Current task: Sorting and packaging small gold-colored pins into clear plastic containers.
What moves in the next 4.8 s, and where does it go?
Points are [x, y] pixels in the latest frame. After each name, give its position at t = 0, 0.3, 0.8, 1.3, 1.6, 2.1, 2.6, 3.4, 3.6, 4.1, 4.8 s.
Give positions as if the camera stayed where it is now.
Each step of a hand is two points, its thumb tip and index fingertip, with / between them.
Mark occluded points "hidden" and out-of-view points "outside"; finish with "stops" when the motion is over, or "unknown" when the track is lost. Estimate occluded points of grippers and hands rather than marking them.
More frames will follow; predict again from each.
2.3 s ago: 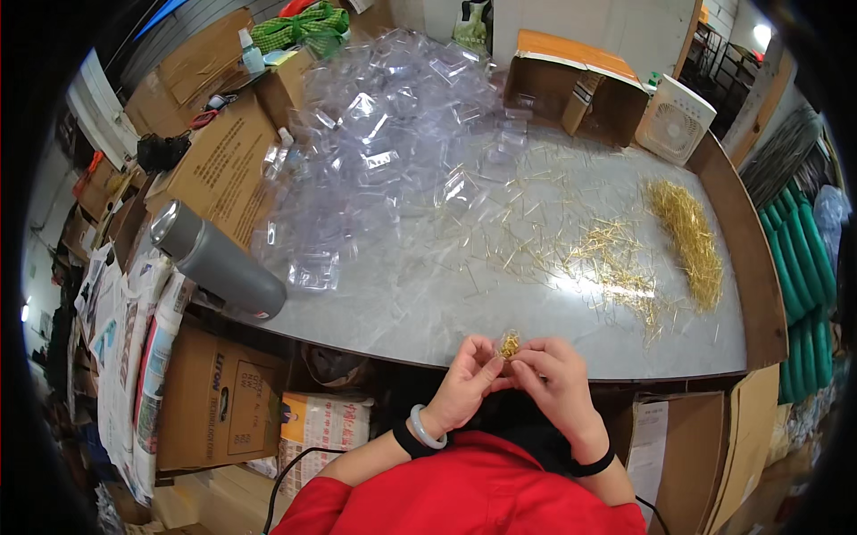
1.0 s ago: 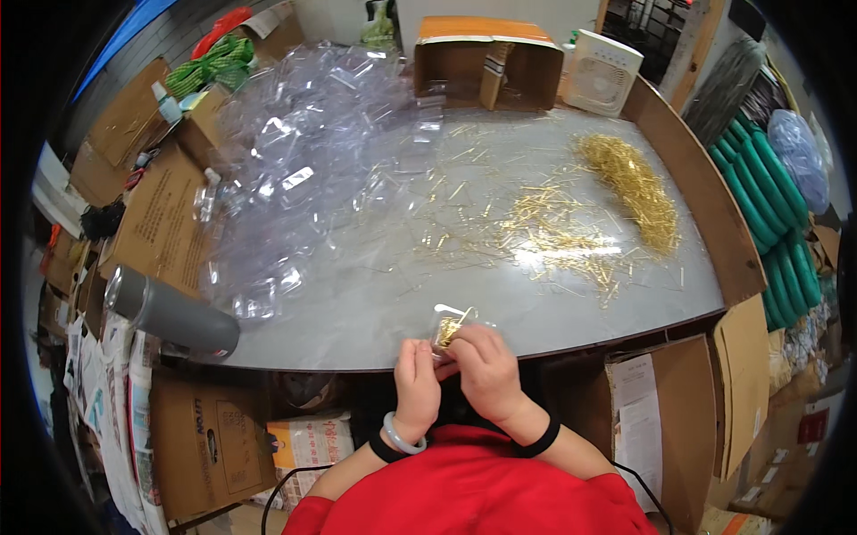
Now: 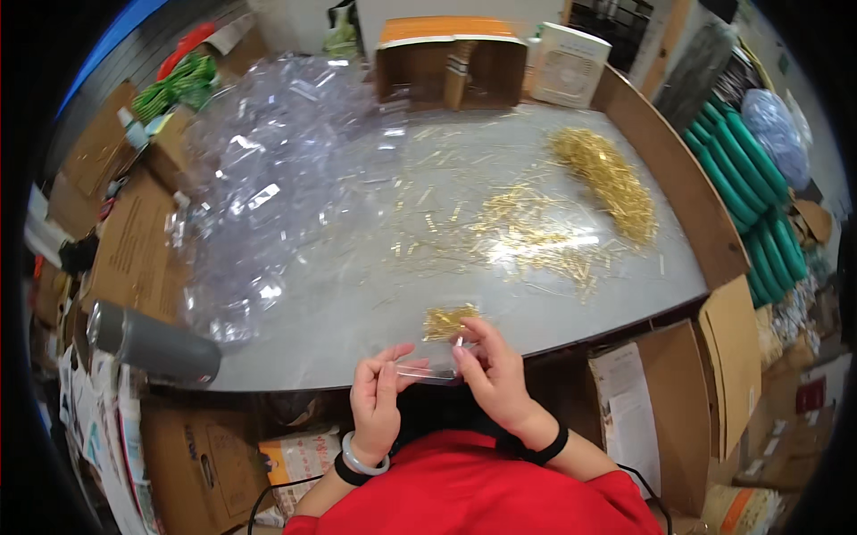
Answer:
clear plastic container filled with gold pins: [449, 325] [458, 322] [453, 335] [456, 331] [456, 330] [459, 331] [464, 334] [460, 335] [460, 337] [456, 338] [440, 347]
left hand: [386, 360]/[396, 359] [443, 348]/[430, 310] [454, 360]/[428, 319] [454, 348]/[443, 319] [452, 345]/[445, 321] [449, 347]/[443, 322] [457, 356]/[453, 323] [455, 352]/[450, 321] [454, 351]/[451, 321] [437, 343]/[444, 329] [388, 349]/[413, 311]
right hand: [464, 350]/[469, 320] [513, 318]/[521, 297] [498, 328]/[497, 304] [475, 349]/[479, 323] [469, 343]/[469, 324] [476, 345]/[482, 334] [473, 343]/[478, 340] [468, 346]/[470, 318] [465, 335]/[468, 313] [458, 348]/[461, 314] [442, 371]/[437, 329]

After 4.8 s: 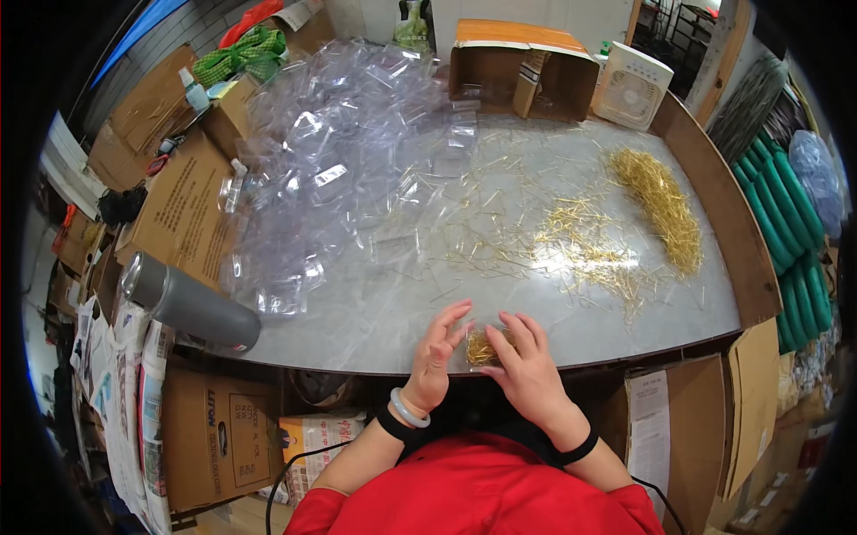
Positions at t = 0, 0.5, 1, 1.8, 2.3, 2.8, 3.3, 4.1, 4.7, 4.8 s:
clear plastic container filled with gold pins: [485, 348] [503, 346] [504, 340] [720, 318] [722, 301] stops
left hand: [442, 343]/[467, 309] [504, 359]/[494, 315] [493, 356]/[495, 326] [485, 356]/[478, 317] [482, 355]/[474, 320] [482, 353]/[476, 324] [478, 353]/[475, 327] [478, 356]/[479, 332] stops
right hand: [485, 371]/[488, 330] [524, 350]/[526, 312] [517, 334]/[514, 308] [731, 327]/[735, 319] [721, 323]/[727, 328] [699, 328]/[703, 327] [704, 326]/[707, 327] [631, 387]/[631, 379] [624, 394]/[629, 392] [623, 393]/[627, 390]

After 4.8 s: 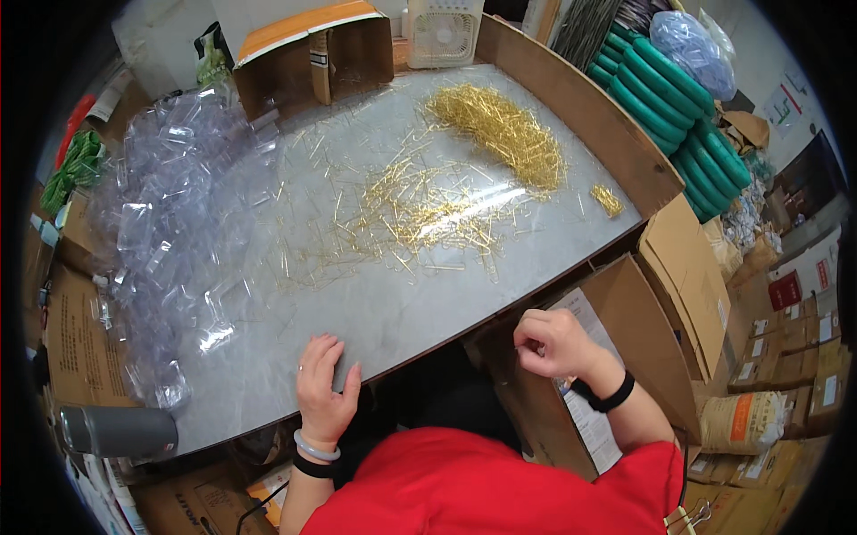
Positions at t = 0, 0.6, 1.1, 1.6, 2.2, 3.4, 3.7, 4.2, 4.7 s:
small bunch of gold pins: hidden hidden hidden hidden [316, 271] [319, 311] [334, 314] [333, 331] [337, 342]
left hand: [352, 368]/[339, 346] [360, 368]/[345, 347] [365, 362]/[349, 342] [365, 364]/[353, 344] [333, 357]/[291, 327] [336, 367]/[302, 335] [358, 386]/[338, 351] [343, 382]/[299, 338] [341, 378]/[300, 335]
right hand: [521, 344]/[524, 340] [518, 257]/[542, 222] [395, 286]/[396, 263] [325, 223]/[331, 201] [309, 247]/[308, 213] [344, 361]/[330, 320] [349, 346]/[340, 319] [362, 362]/[349, 320] [375, 357]/[357, 333]

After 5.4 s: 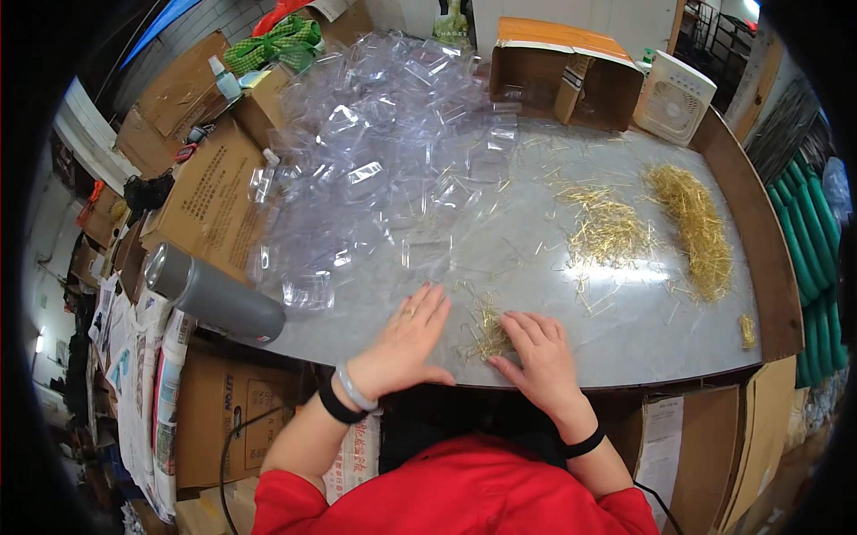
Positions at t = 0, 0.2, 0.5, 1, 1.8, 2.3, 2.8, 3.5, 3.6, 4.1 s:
small bunch of gold pins: [487, 333] [486, 337] [494, 341] [482, 354] [510, 349] [518, 343] [513, 342] [496, 346] [502, 344] [509, 347]
left hand: [448, 376]/[445, 298] [452, 367]/[455, 284] [481, 375]/[484, 317] [492, 381]/[472, 314] [500, 364]/[503, 322] [515, 367]/[516, 326] [501, 365]/[508, 328] [470, 360]/[472, 337] [485, 353]/[489, 330] [494, 361]/[502, 321]
right hand: [495, 363]/[510, 316] [494, 364]/[504, 323] [497, 359]/[507, 319] [496, 368]/[488, 340] [518, 358]/[534, 310] [533, 359]/[532, 328] [524, 362]/[528, 306] [504, 366]/[509, 324] stops

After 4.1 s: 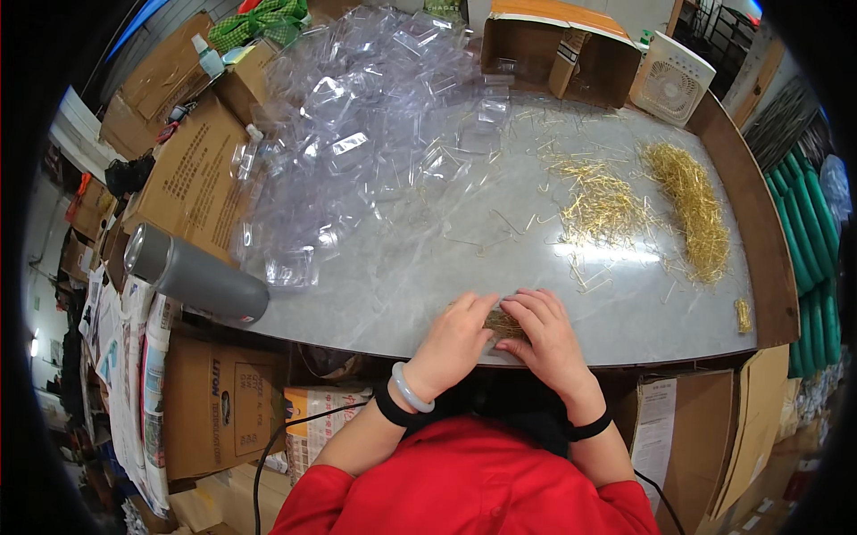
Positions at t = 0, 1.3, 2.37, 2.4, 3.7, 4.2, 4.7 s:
small bunch of gold pins: [502, 324] [525, 323] [524, 330] [524, 328] [522, 330] [515, 328] [499, 323]
left hand: [487, 339]/[496, 296] [515, 351]/[514, 302] [500, 326]/[515, 299] [500, 326]/[514, 299] [512, 347]/[516, 310] [495, 337]/[511, 302] [480, 333]/[490, 284]
right hand: [501, 344]/[508, 304] outside/[418, 487] [534, 337]/[549, 302] [531, 339]/[543, 301] [551, 346]/[557, 335] [528, 352]/[541, 327] [511, 342]/[511, 306]

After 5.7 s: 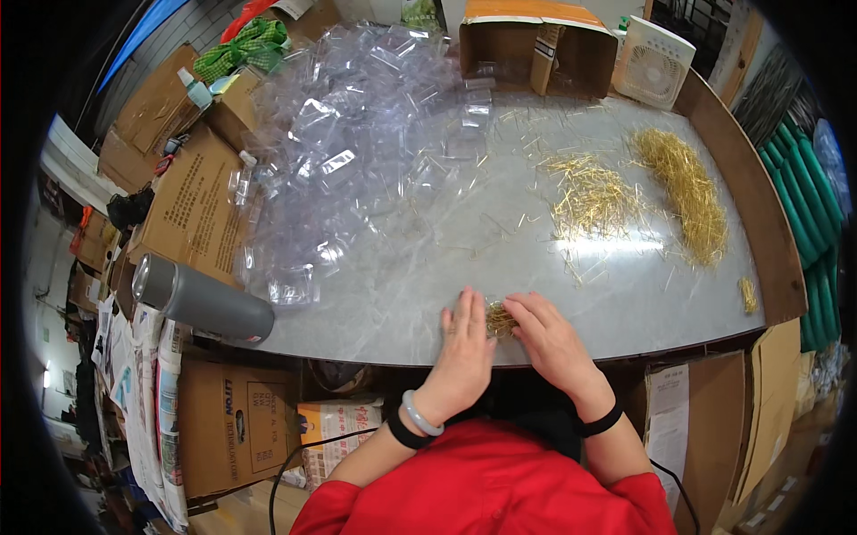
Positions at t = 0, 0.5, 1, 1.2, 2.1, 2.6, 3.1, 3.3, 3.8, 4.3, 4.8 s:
small bunch of gold pins: [499, 320] [503, 322] [520, 321] [527, 320] [520, 319] [520, 319] [513, 320] [518, 318] [524, 316] hidden hidden
left hand: [483, 341]/[478, 295] [486, 341]/[492, 286] [500, 346]/[506, 288] [514, 345]/[520, 298] [506, 334]/[511, 301] [506, 333]/[511, 298] [508, 333]/[496, 304] [507, 335]/[498, 304] [510, 334]/[511, 303] stops
right hand: [518, 331]/[510, 303] [509, 339]/[509, 302] [521, 348]/[528, 288] [534, 344]/[531, 298] [530, 360]/[547, 298] [544, 327]/[546, 321] [546, 324]/[549, 319] [546, 322]/[549, 317] [542, 324]/[546, 320] [516, 315]/[512, 299] [526, 303]/[520, 283]

